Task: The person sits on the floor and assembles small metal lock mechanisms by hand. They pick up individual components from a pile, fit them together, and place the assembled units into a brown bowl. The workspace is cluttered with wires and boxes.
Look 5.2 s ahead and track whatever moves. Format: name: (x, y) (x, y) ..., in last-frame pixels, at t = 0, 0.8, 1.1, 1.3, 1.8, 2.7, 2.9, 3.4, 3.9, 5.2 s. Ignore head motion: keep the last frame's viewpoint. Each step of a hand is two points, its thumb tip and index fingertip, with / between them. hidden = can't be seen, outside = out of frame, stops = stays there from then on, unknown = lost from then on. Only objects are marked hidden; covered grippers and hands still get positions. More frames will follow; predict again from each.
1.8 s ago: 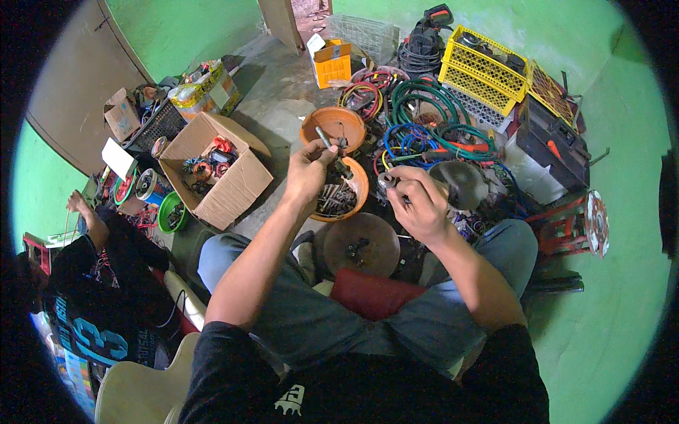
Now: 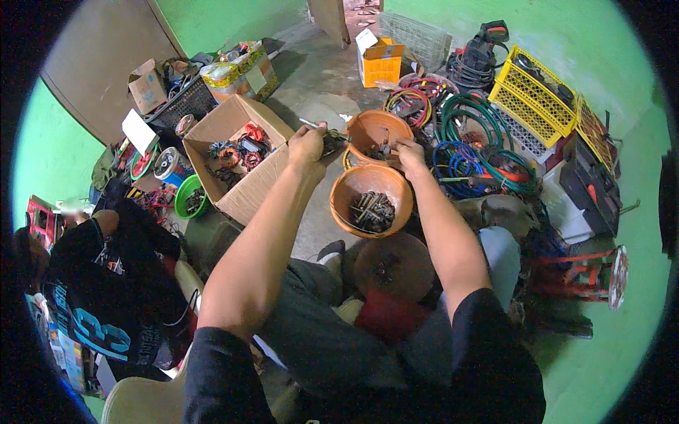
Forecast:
handful of small metal lock parts: (332, 141) (407, 130) (440, 155) (458, 165) (478, 180) (464, 178) (466, 179) (454, 172) (419, 153) (382, 165)
thin silver rod: (310, 124) (378, 104) (421, 119) (449, 122) (472, 131) (469, 157) (473, 159) (453, 147) (433, 135) (366, 138)
small metal lock piece: hidden hidden hidden hidden hidden hidden hidden (494, 176) (521, 170) hidden
left hand: (324, 125)/(327, 126) (396, 106)/(397, 107) (435, 125)/(438, 127) (452, 119)/(467, 134) (474, 137)/(484, 147) (462, 153)/(480, 161) (467, 156)/(481, 166) (457, 152)/(475, 161) (421, 134)/(442, 134) (380, 144)/(392, 139)
right hand: (394, 143)/(392, 140) (427, 139)/(429, 120) (454, 175)/(467, 155) (466, 193)/(483, 179) (489, 191)/(497, 180) (483, 179)/(476, 175) (485, 178)/(476, 175) (511, 172)/(495, 176) (513, 172)/(527, 160) (412, 153)/(415, 146)

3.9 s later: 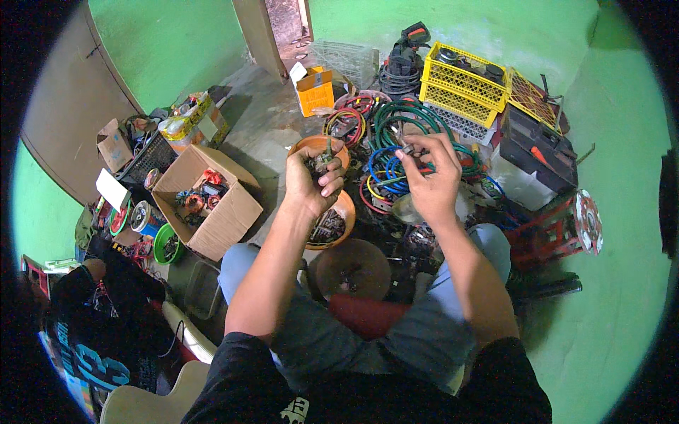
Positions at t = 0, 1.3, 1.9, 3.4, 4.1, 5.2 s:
handful of small metal lock parts: (321, 164) (299, 183) (329, 179) (410, 200) (410, 192) (391, 193)
thin silver rod: (329, 146) (280, 164) (315, 148) (401, 159) (411, 154) (384, 168)
left hand: (318, 148)/(338, 143) (292, 166)/(301, 160) (321, 157)/(336, 145) (406, 164)/(404, 175) (410, 157)/(415, 174) (394, 180)/(399, 175)
right hand: (402, 154)/(411, 139) (323, 166)/(325, 160) (339, 185)/(340, 168) (411, 199)/(413, 216) (424, 187)/(423, 212) (451, 206)/(457, 200)

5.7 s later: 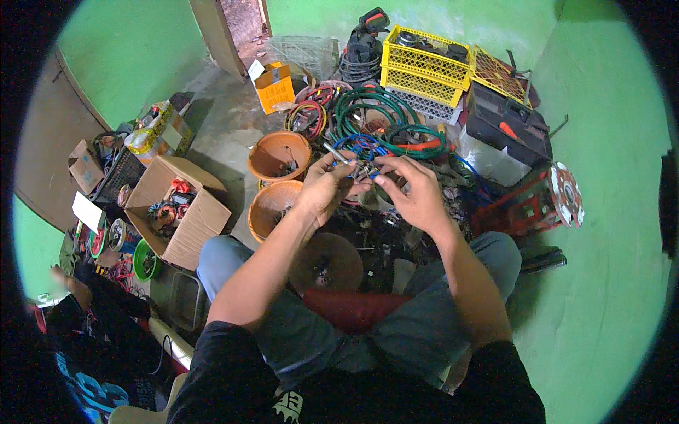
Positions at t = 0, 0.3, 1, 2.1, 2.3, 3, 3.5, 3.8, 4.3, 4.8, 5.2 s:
handful of small metal lock parts: (361, 173) (358, 167) (312, 165) (303, 165) (302, 166) (301, 165) (295, 167) (267, 164) (265, 172) (283, 179) (314, 190)
thin silver rod: (336, 154) (329, 149) (284, 139) (276, 136) (278, 135) (284, 141) (268, 146) (258, 149) (243, 155) (266, 153) (297, 164)
small dark lock component: hidden hidden hidden hidden hidden hidden (317, 157) (395, 115) (396, 126) (397, 161) (413, 177)
left hand: (351, 165)/(355, 156) (349, 159)/(348, 153) (298, 146)/(311, 148) (278, 142)/(301, 146) (281, 141)/(304, 146) (286, 141)/(304, 144) (279, 143)/(296, 145) (251, 147)/(265, 151) (252, 152)/(266, 153) (270, 155)/(287, 159) (306, 170)/(318, 166)
right hand: (381, 179)/(382, 161) (371, 179)/(372, 154) (323, 166)/(327, 162) (313, 151)/(312, 162) (316, 149)/(314, 161) (324, 146)/(319, 156) (327, 145)/(320, 157) (409, 101)/(392, 105) (409, 114)/(398, 116) (399, 155)/(398, 155) (410, 173)/(414, 169)

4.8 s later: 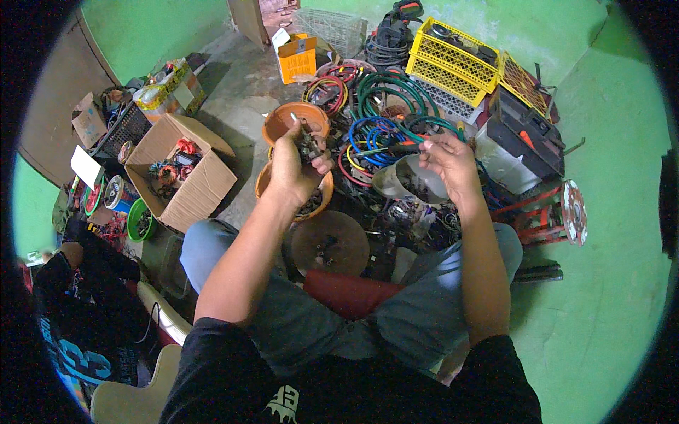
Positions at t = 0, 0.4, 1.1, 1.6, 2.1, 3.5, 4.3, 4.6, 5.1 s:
handful of small metal lock parts: (309, 147) (338, 164) (352, 157) (351, 155) hidden (374, 164) (379, 169) (378, 170) (375, 174)
thin silver rod: (294, 118) (324, 135) (330, 129) (330, 124) (304, 125) (356, 143) (369, 138) (377, 137) (383, 138)
small dark lock component: (425, 148) (434, 167) hidden hidden hidden hidden hidden hidden hidden
small dark lock component: hidden hidden hidden (365, 146) (383, 139) (431, 148) hidden hidden hidden
left hand: (298, 121)/(316, 127) (334, 142)/(346, 140) (352, 128)/(353, 136) (351, 126)/(347, 139) (326, 116)/(330, 134) (367, 149)/(377, 149) (375, 155)/(378, 153) (377, 155)/(381, 154) (378, 156)/(384, 149)
right hand: (429, 142)/(427, 142) (432, 163)/(436, 160) (363, 162)/(368, 146) (360, 154)/(366, 151) (375, 144)/(385, 133) (426, 149)/(430, 140) (388, 178)/(387, 156) (386, 178)/(392, 164) (381, 180)/(387, 166)

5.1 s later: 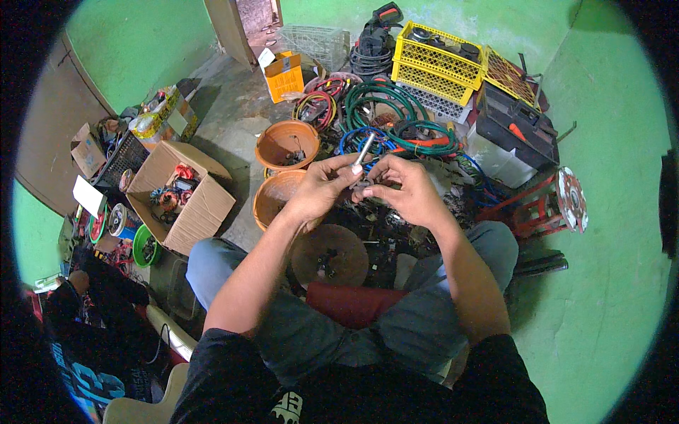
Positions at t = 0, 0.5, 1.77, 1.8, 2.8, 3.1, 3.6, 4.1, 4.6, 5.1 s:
handful of small metal lock parts: (361, 185) (360, 186) (347, 176) (347, 176) (344, 192) (340, 190) (306, 173) (334, 180) (337, 190) (349, 183)
thin silver rod: (365, 149) (361, 163) (331, 146) (331, 146) (321, 155) (325, 149) (294, 140) hidden hidden hidden
small metal lock piece: hidden hidden hidden hidden (350, 194) (346, 194) (427, 146) (421, 166) (410, 169) hidden
left hand: (361, 168)/(368, 161) (364, 180)/(365, 172) (344, 154)/(349, 157) (344, 154)/(349, 157) (334, 149)/(342, 161) (334, 143)/(339, 161) (295, 139)/(301, 157) (330, 155)/(344, 159) (337, 174)/(354, 172) (346, 166)/(360, 163)
right hand: (366, 191)/(371, 177) (362, 198)/(366, 185) (365, 175)/(366, 162) (365, 175)/(366, 162) (346, 198)/(351, 186) (343, 200)/(348, 189) (423, 152)/(426, 139) (418, 167)/(421, 160) (410, 171)/(415, 165) (360, 195)/(367, 177)

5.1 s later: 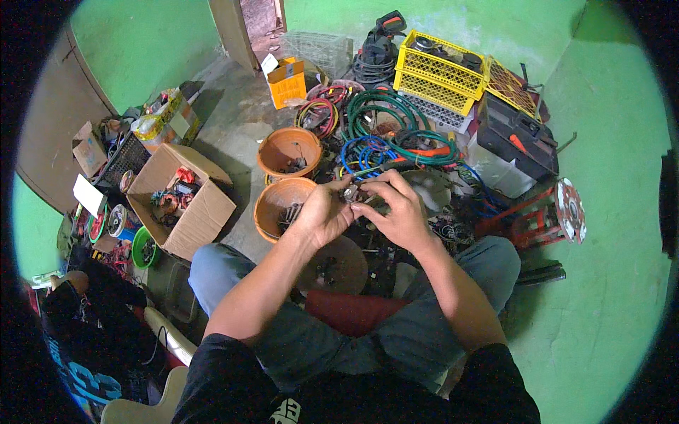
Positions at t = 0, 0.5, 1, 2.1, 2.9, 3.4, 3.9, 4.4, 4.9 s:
handful of small metal lock parts: (351, 194) (361, 193) (359, 197) (367, 190) (375, 189) (378, 187) (364, 192) (379, 190) (366, 183)
thin silver rod: hidden (342, 176) (342, 175) (350, 167) (353, 166) (354, 170) (339, 172) (350, 169) (332, 168)
left hand: (348, 177)/(362, 174) (358, 183)/(360, 178) (355, 187)/(361, 180) (362, 183)/(367, 175) (370, 184)/(374, 170) (369, 183)/(376, 172) (363, 185)/(361, 184) (375, 180)/(374, 178) (357, 172)/(359, 173)
right hand: (361, 206)/(368, 189) (366, 202)/(373, 191) (371, 202)/(373, 192) (383, 182)/(380, 182) (395, 178)/(385, 179) (397, 177)/(388, 177) (370, 194)/(373, 187) (388, 178)/(389, 185) (450, 144)/(446, 149)

